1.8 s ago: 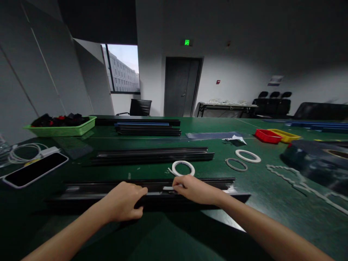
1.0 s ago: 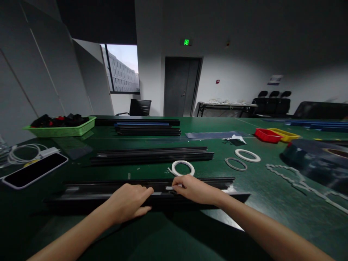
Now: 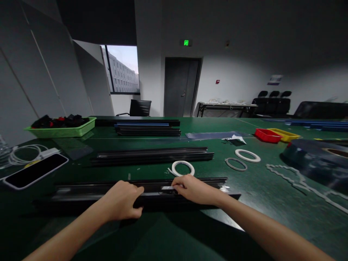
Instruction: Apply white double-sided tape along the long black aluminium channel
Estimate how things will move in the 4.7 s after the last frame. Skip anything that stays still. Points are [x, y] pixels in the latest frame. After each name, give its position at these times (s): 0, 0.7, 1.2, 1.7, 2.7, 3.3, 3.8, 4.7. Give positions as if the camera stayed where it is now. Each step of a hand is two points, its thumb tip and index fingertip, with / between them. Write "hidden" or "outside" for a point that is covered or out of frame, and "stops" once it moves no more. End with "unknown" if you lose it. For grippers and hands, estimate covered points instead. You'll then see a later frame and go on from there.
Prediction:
long black aluminium channel: [139, 196] [139, 195] [131, 195] [130, 196] [131, 195] [125, 195] [118, 196] [117, 196]
left hand: [141, 206]/[140, 199] [152, 205]/[151, 199] [144, 205]/[142, 200] [148, 205]/[153, 198] [152, 205]/[154, 198] [147, 205]/[147, 199] [144, 205]/[142, 201] [143, 205]/[142, 200]

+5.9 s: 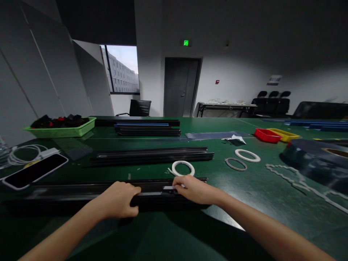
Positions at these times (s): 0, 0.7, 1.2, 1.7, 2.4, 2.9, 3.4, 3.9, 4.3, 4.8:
long black aluminium channel: [110, 196] [109, 196] [109, 196] [102, 197] [101, 197] [101, 197] [100, 197] [100, 198] [96, 198] [96, 198]
left hand: [138, 205]/[138, 201] [151, 203]/[149, 199] [150, 204]/[148, 199] [143, 203]/[140, 199] [142, 203]/[140, 200] [142, 204]/[140, 201] [142, 204]/[141, 199] [145, 205]/[145, 199] [140, 205]/[136, 202] [139, 205]/[136, 202]

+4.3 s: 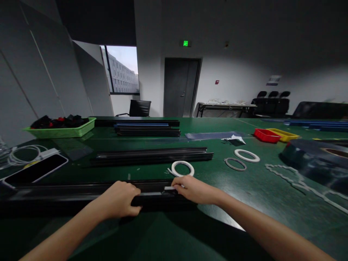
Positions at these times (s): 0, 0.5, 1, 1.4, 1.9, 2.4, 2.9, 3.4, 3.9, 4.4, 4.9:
white tape backing strip: [170, 188] [170, 188] [171, 188] [171, 188] [173, 187] [174, 187] [176, 186] [178, 184] [181, 183] stops
right hand: [175, 186]/[172, 191] [173, 186]/[174, 191] [175, 187]/[173, 191] [172, 187]/[174, 192] [175, 185]/[177, 191] [179, 184]/[181, 191] [179, 181]/[183, 188] [181, 179]/[185, 185] [186, 179]/[185, 185] [181, 181]/[185, 185] [183, 181]/[186, 185]

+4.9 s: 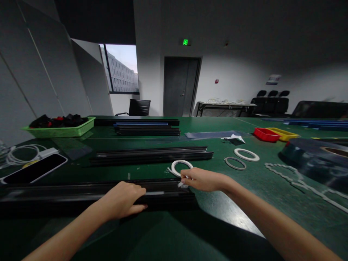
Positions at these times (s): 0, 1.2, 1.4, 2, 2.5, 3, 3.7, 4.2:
long black aluminium channel: [94, 198] [94, 198] [94, 197] [93, 197] [93, 198] [94, 198] [99, 197] [122, 198]
white tape backing strip: [182, 185] [184, 184] [184, 183] [185, 182] [206, 180] [241, 211] stops
right hand: [183, 180]/[187, 184] [184, 183]/[187, 185] [184, 180]/[187, 184] [184, 178]/[188, 183] [205, 172]/[206, 176] unknown

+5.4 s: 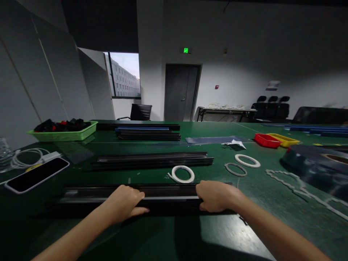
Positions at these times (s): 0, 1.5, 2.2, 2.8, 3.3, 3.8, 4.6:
long black aluminium channel: [147, 201] [168, 200] [185, 200] [186, 200] [201, 200] [201, 199] [216, 199]
right hand: [201, 208]/[204, 202] [173, 207]/[178, 205] [184, 207]/[193, 204] [177, 208]/[182, 204] [182, 207]/[192, 202] [172, 204]/[179, 203] [173, 204]/[181, 204]

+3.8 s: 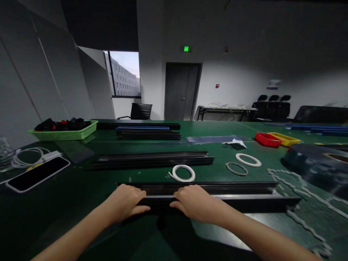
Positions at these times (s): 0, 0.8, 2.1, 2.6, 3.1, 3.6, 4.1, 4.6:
long black aluminium channel: [201, 199] [216, 198] [232, 195] [226, 186] [223, 176] [221, 167] stops
white tape roll: [184, 173] [184, 173] [181, 170] [180, 163] [179, 158] [180, 150] [177, 148] [176, 153]
left hand: [149, 206]/[143, 201] [149, 206]/[143, 200] [148, 204]/[142, 201] [148, 196]/[143, 194] [149, 188]/[146, 186] [151, 180]/[151, 178] [150, 178]/[150, 177] [149, 180]/[148, 180]
right hand: [172, 203]/[179, 202] [173, 204]/[181, 203] [178, 177]/[181, 182] unknown

